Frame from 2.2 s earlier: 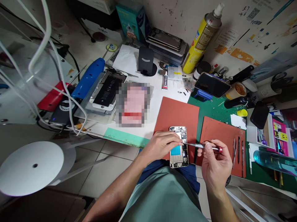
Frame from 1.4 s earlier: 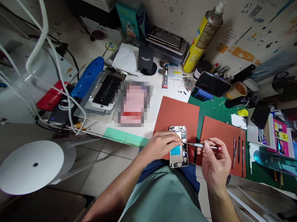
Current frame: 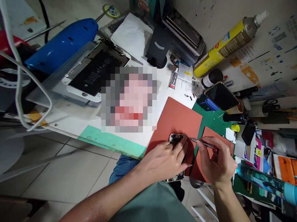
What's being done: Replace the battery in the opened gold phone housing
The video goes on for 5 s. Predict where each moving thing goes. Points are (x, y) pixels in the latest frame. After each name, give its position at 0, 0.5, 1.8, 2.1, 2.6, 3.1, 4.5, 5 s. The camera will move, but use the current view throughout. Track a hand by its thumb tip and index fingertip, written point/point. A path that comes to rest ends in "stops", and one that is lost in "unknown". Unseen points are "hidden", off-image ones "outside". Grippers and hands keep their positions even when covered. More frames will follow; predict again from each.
silver screwdriver with red cap: (202, 142) (201, 142) (199, 143) (199, 142) (199, 141) (200, 142) (232, 167) (222, 163)
left hand: (188, 165)/(183, 146) (190, 165)/(183, 147) (190, 166)/(186, 146) (189, 166)/(185, 148) (189, 166)/(186, 144) (189, 166)/(185, 148) (176, 152)/(179, 151) (174, 183)/(159, 189)
right hand: (199, 143)/(205, 138) (197, 142)/(203, 139) (196, 138)/(199, 136) (195, 138)/(197, 135) (196, 137)/(198, 135) (195, 137)/(196, 138) (231, 174)/(234, 174) (223, 164)/(220, 156)

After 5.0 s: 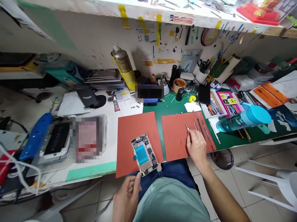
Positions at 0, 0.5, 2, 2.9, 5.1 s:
gold phone housing: (144, 155) (144, 156) (148, 157) (151, 159) (141, 146)
left hand: (142, 175)/(139, 187) (145, 172)/(149, 183) (140, 170)/(147, 169) (142, 174)/(146, 181) (44, 158)/(44, 153)
right hand: (190, 135)/(186, 131) (196, 141)/(194, 140) (157, 166)/(153, 171) (160, 164)/(157, 169) unknown

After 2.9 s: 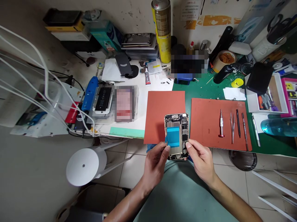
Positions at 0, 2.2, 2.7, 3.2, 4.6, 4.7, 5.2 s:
gold phone housing: (177, 137) (167, 122) stops
black phone battery: (103, 99) (103, 99) (103, 96) (121, 103) (166, 136) (166, 136) (169, 136)
left hand: (169, 147)/(171, 154) (96, 111)/(95, 107) (101, 107)/(103, 106) (102, 119)/(110, 109) (174, 141)/(171, 136) (174, 142)/(171, 137) (176, 143)/(174, 138)

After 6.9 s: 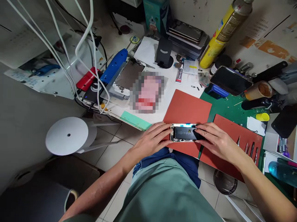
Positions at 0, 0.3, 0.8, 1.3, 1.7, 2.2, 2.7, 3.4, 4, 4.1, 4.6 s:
left hand: (170, 142)/(175, 131) (172, 141)/(176, 133) (173, 142)/(177, 133) (172, 142)/(178, 132) (172, 142)/(178, 133) (171, 140)/(178, 133) (172, 141)/(179, 133) (178, 144)/(184, 132) (185, 143)/(187, 130) (185, 141)/(187, 130) (181, 139)/(186, 134)
right hand: (199, 141)/(193, 131) (198, 138)/(191, 128) (198, 137)/(191, 126) (198, 137)/(191, 126) (198, 137)/(192, 127) (205, 140)/(197, 132) (202, 143)/(196, 135) (198, 146)/(194, 140) stops

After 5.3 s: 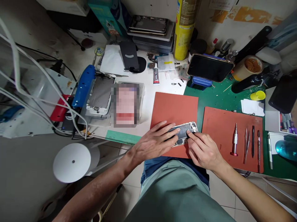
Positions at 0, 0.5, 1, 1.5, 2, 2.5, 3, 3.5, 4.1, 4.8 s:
gold phone housing: (181, 134) (179, 136) (180, 137) (185, 146) (187, 155) (190, 159) (189, 158) (189, 154) stops
black phone battery: (181, 131) (180, 133) (179, 134) (183, 143) (183, 152) (185, 156) (185, 154) (185, 151) stops
left hand: (171, 143)/(179, 139) (166, 139)/(178, 134) (169, 141)/(169, 129) (174, 150)/(172, 141) (195, 169)/(181, 148) (197, 171)/(182, 153) (198, 171)/(184, 151) (197, 167)/(184, 148) (198, 166)/(184, 147) (197, 164)/(184, 145)
right hand: (190, 146)/(185, 142) (190, 146)/(186, 142) (191, 160)/(186, 158) (183, 164)/(187, 161) (194, 173)/(194, 165) (198, 172)/(196, 170) (197, 171)/(195, 169) (197, 169)/(195, 167) (197, 168)/(195, 168) (199, 167)/(195, 169)

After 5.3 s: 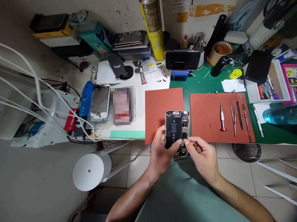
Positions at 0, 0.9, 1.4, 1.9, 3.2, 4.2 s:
gold phone housing: (177, 133) (178, 133) (178, 134) (178, 139) stops
black phone battery: (174, 131) (174, 130) (175, 133) (174, 138) stops
left hand: (183, 139)/(172, 127) (183, 138)/(173, 126) (184, 139)/(174, 128) (175, 134)/(176, 132) (178, 136)/(173, 129) (176, 133)/(177, 128)
right hand: (186, 141)/(185, 146) (185, 141)/(185, 144) (186, 142)/(186, 147) (178, 149)/(179, 148) (186, 145)/(180, 145) (184, 145)/(181, 144)

